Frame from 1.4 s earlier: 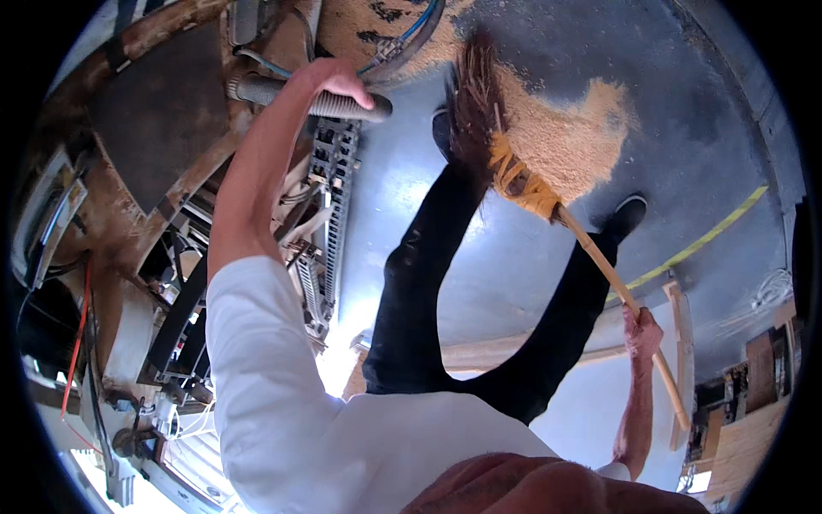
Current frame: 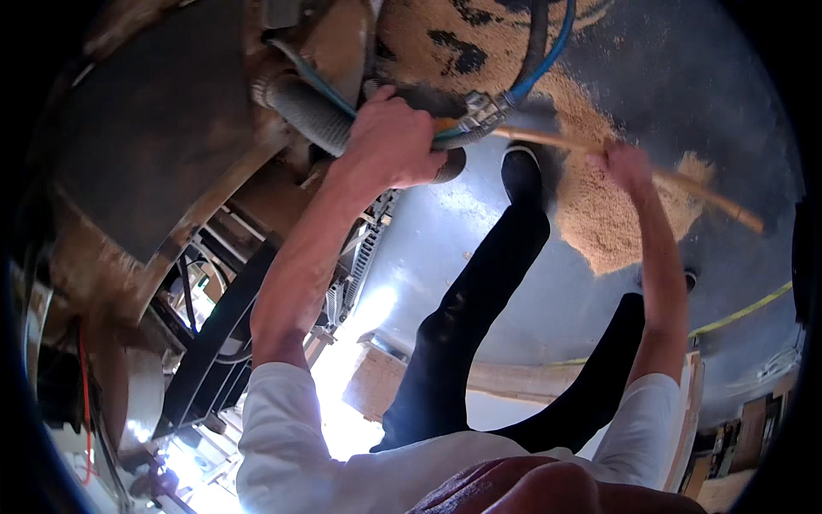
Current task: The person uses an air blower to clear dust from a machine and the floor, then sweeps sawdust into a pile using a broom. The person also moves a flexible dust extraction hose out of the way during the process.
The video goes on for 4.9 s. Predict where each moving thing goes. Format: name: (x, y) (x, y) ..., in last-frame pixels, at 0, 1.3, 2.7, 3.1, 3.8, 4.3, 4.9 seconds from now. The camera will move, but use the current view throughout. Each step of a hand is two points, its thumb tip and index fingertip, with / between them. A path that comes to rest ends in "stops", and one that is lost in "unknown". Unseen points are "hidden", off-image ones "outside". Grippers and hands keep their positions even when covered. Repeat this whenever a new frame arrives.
broom with bamboo handle: (533, 136) (517, 124) (636, 271) (655, 160) (574, 220) (505, 158) (610, 245)
bundle of thin blue and grey hoses: (495, 108) (469, 95) (487, 73) (490, 75) (485, 82) (476, 84) (486, 68)
left hand: (437, 156)/(418, 141) (430, 140)/(405, 131) (450, 125)/(428, 106) (453, 122)/(429, 109) (442, 131)/(423, 117) (437, 135)/(417, 124) (445, 117)/(428, 101)
right hand: (589, 153)/(609, 149) (550, 149)/(568, 151) (608, 389)/(607, 394) (629, 293)/(628, 302) (594, 341)/(600, 348) (561, 220)/(576, 223) (610, 346)/(615, 353)

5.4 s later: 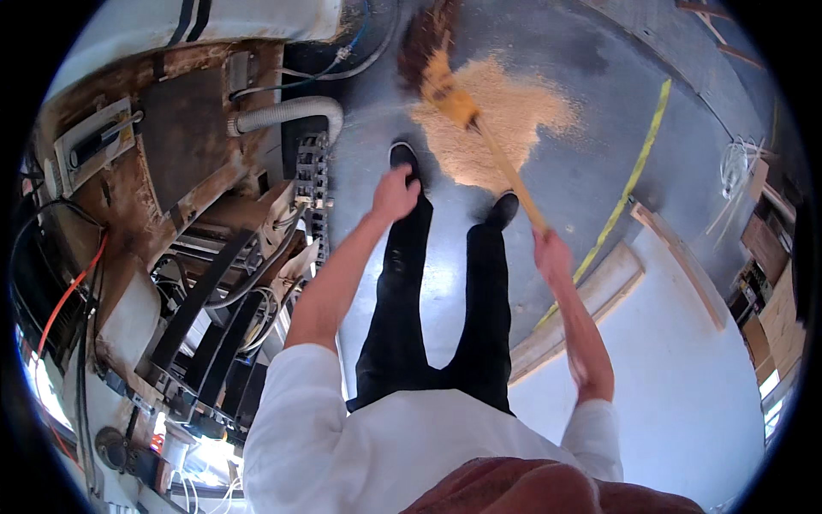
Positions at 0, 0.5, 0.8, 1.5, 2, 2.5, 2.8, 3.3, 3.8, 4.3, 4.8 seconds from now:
broom with bamboo handle: (491, 144) (522, 218) (541, 204) (641, 146) (614, 259) (637, 248) (596, 298) (636, 278) (553, 347) (557, 361) (613, 325)
left hand: (416, 183)/(408, 171) (403, 257)/(399, 247) (400, 234)/(398, 230) (379, 304)/(380, 301) (424, 310)/(420, 304) (411, 333)/(410, 334) (411, 320)/(409, 321) (376, 341)/(375, 331) (396, 344)/(392, 339) (391, 334)/(384, 331) (465, 329)/(458, 325)
right hand: (536, 228)/(544, 240) (530, 273)/(528, 289) (557, 303)/(557, 308) (623, 206)/(630, 183) (620, 335)/(628, 310) (610, 296)/(619, 278) (586, 350)/(595, 329) (590, 297)/(592, 291) (537, 399)/(550, 379) (541, 408)/(551, 390) (615, 380)/(625, 362)

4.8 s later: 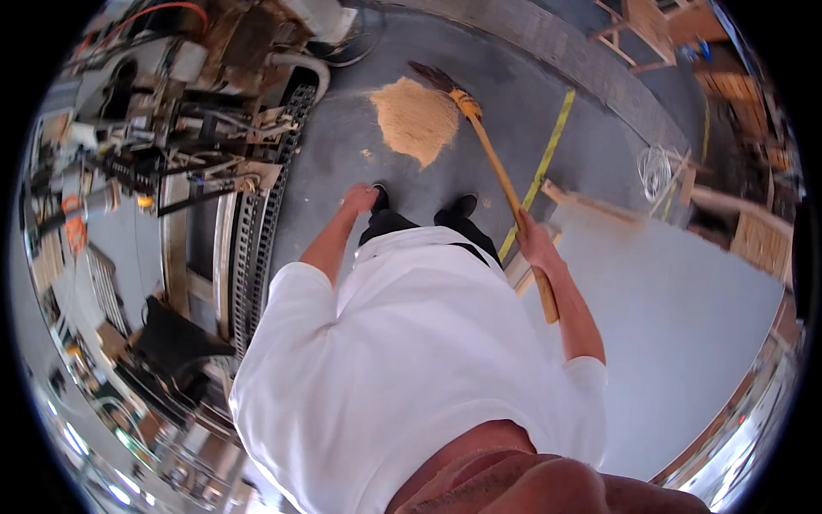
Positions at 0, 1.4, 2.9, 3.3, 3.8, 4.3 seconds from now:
broom with bamboo handle: (491, 154) (563, 13) outside outside hidden hidden
left hand: (376, 193)/(372, 198) (493, 26)/(486, 30) outside outside outside outside
right hand: (520, 233)/(523, 209) (617, 69)/(610, 57) outside outside unknown

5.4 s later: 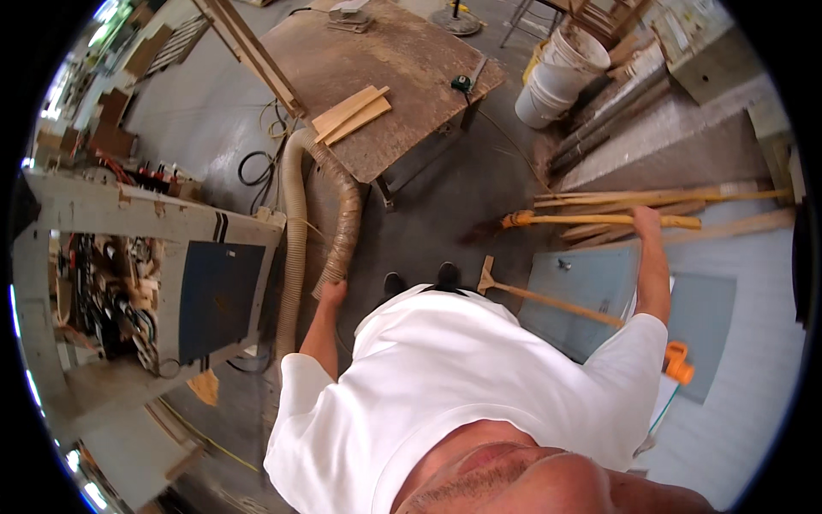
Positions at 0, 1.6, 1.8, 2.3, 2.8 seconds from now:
left hand: (348, 279)/(347, 283) (392, 419)/(396, 415) (395, 419)/(399, 418) (306, 435)/(309, 434) (290, 379)/(292, 379)
right hand: (643, 214)/(644, 214) (345, 338)/(345, 331) (340, 339)/(339, 333) (318, 347)/(321, 343) (327, 328)/(322, 323)

